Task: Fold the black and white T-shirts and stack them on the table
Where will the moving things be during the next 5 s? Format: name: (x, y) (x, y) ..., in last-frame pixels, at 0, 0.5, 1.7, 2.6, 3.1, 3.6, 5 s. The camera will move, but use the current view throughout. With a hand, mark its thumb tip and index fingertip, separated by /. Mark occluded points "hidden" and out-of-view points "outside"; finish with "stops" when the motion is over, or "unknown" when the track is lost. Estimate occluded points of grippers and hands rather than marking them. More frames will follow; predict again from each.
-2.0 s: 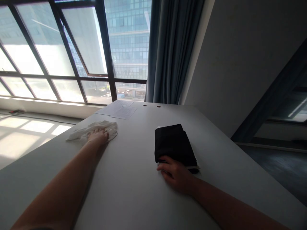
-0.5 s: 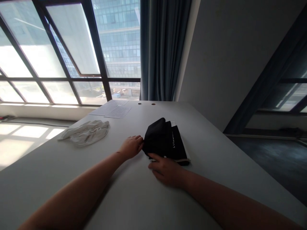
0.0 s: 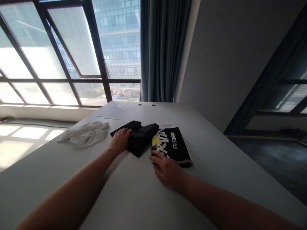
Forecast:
plain black T-shirt: (138, 137) (134, 136) (143, 163) (131, 148) (93, 128) (81, 133) (89, 134)
black T-shirt with white and yellow print: (172, 145) (172, 145) (172, 145) (172, 145) (172, 145) (172, 145) (183, 181)
left hand: (126, 142)/(131, 132) (124, 136)/(127, 131) (148, 150)/(145, 157) (120, 127)/(120, 130) (89, 121)/(86, 118) (111, 130)/(111, 124) (160, 148)/(160, 147)
right hand: (155, 167)/(149, 158) (155, 169)/(149, 164) (159, 164)/(149, 153) (161, 159)/(157, 160) (157, 161)/(152, 163) (158, 155)/(155, 146) (206, 133)/(204, 137)

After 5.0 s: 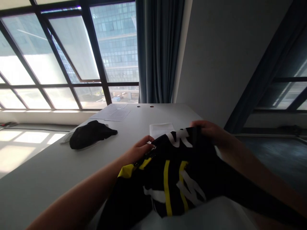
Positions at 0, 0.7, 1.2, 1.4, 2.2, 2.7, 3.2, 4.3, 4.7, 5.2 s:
black T-shirt with white and yellow print: (173, 172) (156, 165) (134, 168) (133, 175) (108, 151) (87, 132) stops
white T-shirt: (162, 129) (162, 129) (162, 129) (162, 129) (162, 129) (162, 129) (164, 141) (162, 138) stops
left hand: (153, 145)/(153, 144) (138, 156)/(142, 151) (116, 137)/(117, 136) (119, 147)/(121, 144) unknown
right hand: (191, 129)/(192, 134) (163, 159)/(156, 151) (173, 181)/(173, 182) (176, 182)/(175, 179) (163, 146)/(160, 144) (171, 163)/(160, 151) (173, 141)/(174, 144) (159, 157)/(151, 145) (157, 167)/(147, 160) (154, 159)/(148, 156)

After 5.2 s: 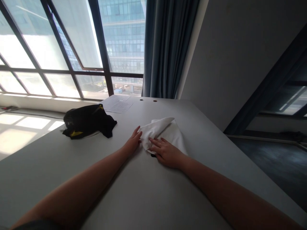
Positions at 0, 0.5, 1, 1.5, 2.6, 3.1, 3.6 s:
white T-shirt: (163, 134) (156, 135) (161, 138) (165, 148) (141, 119) (113, 120) (93, 120)
left hand: (142, 132)/(142, 128) (126, 135)/(128, 131) (150, 149)/(153, 141) (148, 151)/(143, 154) (118, 68)/(120, 67) unknown
right hand: (156, 154)/(149, 150) (174, 140)/(178, 143) (166, 142)/(167, 137) (162, 198)/(161, 194) (148, 187)/(144, 184) (154, 163)/(147, 156) (153, 163)/(147, 155)

